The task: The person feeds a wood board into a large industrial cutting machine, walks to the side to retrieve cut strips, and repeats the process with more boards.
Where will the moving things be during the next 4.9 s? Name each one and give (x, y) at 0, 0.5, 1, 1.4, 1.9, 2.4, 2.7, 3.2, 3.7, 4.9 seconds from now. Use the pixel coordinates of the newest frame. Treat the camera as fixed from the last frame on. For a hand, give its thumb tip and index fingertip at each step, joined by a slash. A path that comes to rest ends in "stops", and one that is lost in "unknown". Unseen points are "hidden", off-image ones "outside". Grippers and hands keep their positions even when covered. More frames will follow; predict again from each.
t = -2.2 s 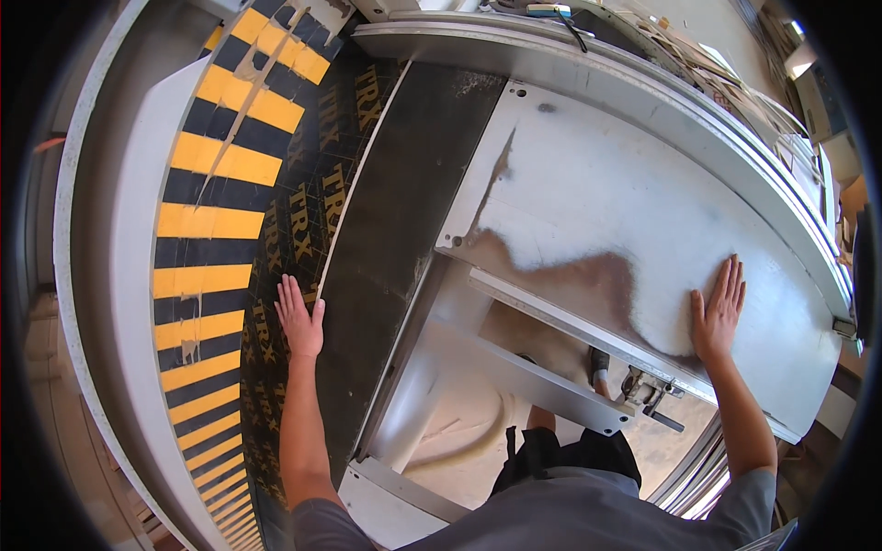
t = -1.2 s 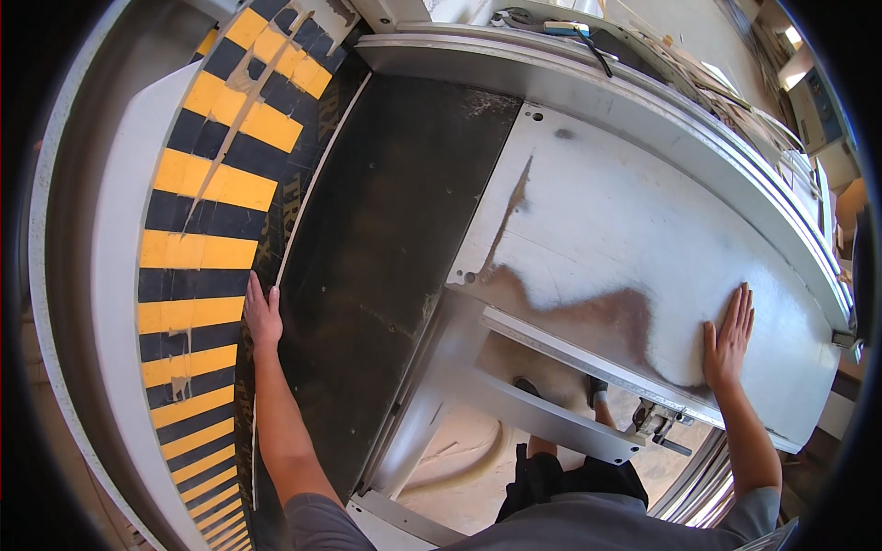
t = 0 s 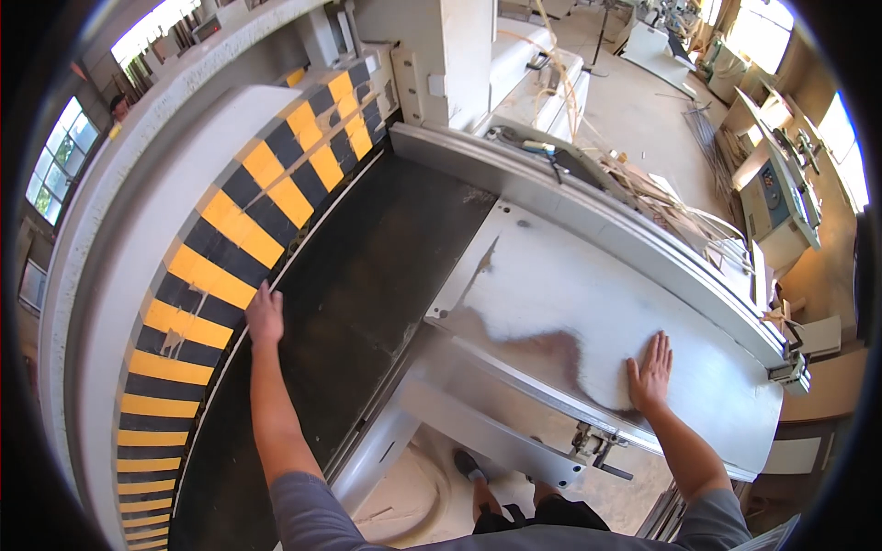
black wood board with yellow TRX lettering: (278, 269) (232, 333) (232, 333) (232, 333) (232, 333) (232, 333) (232, 333) hidden hidden hidden
left hand: (283, 293)/(265, 279) (346, 434)/(328, 408) outside outside outside outside outside outside outside outside

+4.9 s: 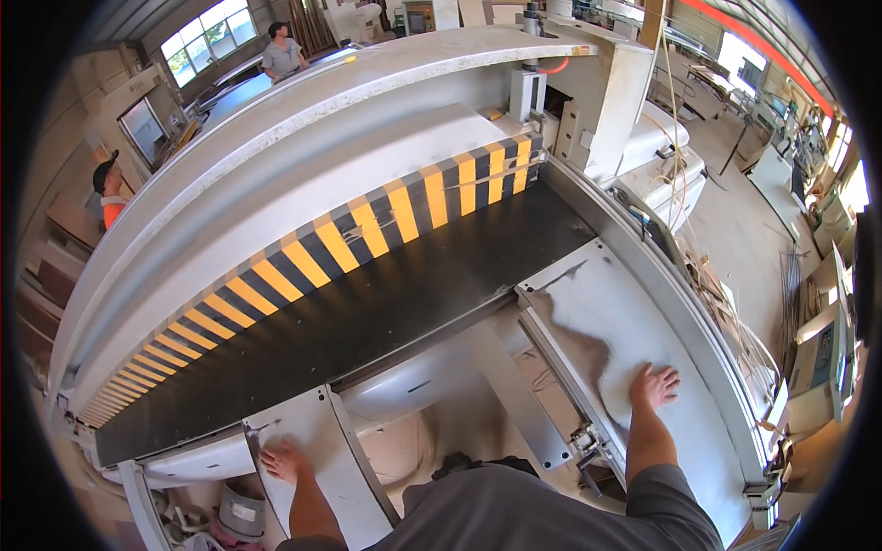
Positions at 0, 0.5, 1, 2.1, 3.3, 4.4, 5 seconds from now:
left hand: (283, 441)/(264, 446) (282, 439)/(262, 446) (280, 439)/(260, 445) (278, 441)/(258, 446) (276, 439)/(256, 443) (270, 440)/(248, 446) (364, 346)/(352, 326)

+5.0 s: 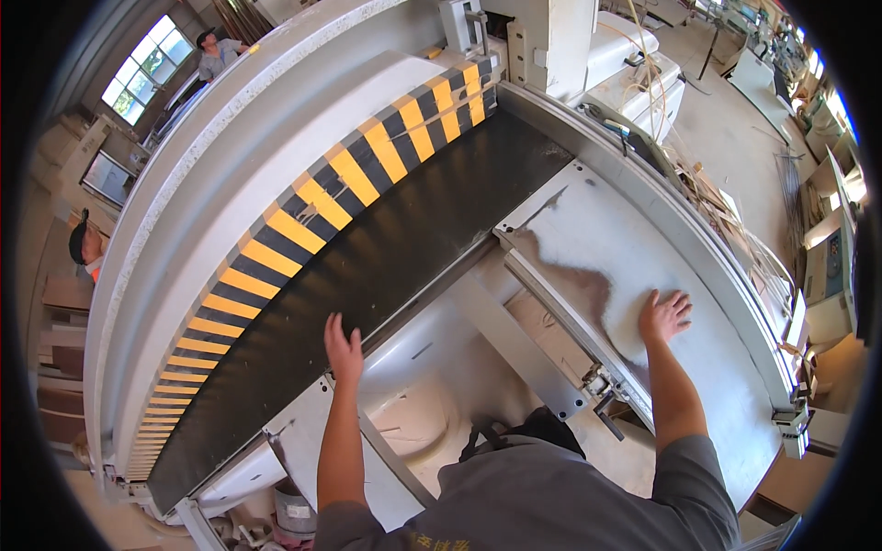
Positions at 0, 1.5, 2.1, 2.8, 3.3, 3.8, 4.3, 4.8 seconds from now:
long thin black offcut strip: hidden (482, 445) (771, 400) hidden hidden hidden hidden hidden
left hand: (355, 332)/(339, 316) (485, 464)/(483, 456) (786, 493)/(791, 495) (669, 447)/(687, 430) (407, 504)/(388, 503) (426, 515)/(408, 513) outside outside

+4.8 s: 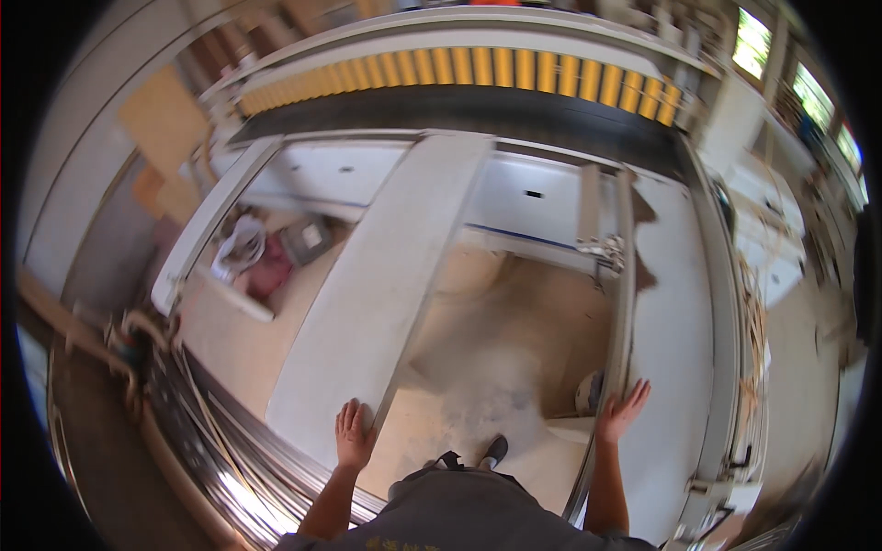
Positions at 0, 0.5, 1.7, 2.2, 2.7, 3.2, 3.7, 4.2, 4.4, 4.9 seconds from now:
left hand: (374, 429)/(363, 405) (339, 501)/(326, 489) (221, 506)/(222, 508) (213, 328)/(216, 328) (223, 305)/(226, 309) (240, 249)/(241, 249) (254, 163)/(244, 151) (254, 169)/(242, 157) stops
right hand: (615, 396)/(640, 379) (438, 421)/(439, 394) (296, 331)/(307, 319) (304, 342)/(310, 334) (327, 261)/(335, 238) (413, 181)/(430, 170) (435, 209)/(460, 196) (432, 226)/(468, 211) (426, 221)/(463, 209) (415, 213)/(454, 203)

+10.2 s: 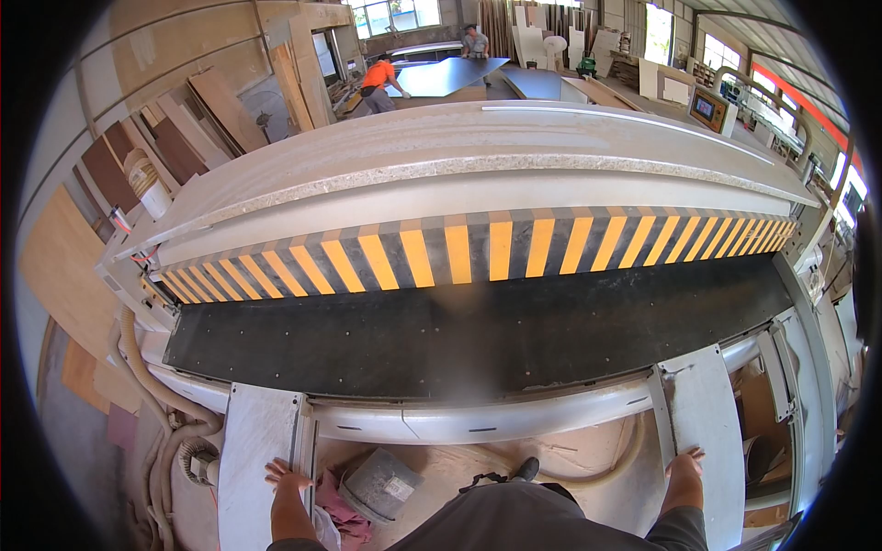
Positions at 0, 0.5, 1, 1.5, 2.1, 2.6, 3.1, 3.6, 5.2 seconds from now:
left hand: (315, 486)/(275, 456) (316, 484)/(276, 456) (316, 484)/(275, 455) (316, 484)/(275, 455) (315, 485)/(275, 454) (316, 483)/(275, 454) (315, 484)/(274, 455) (316, 478)/(278, 458) (389, 499)/(382, 490)

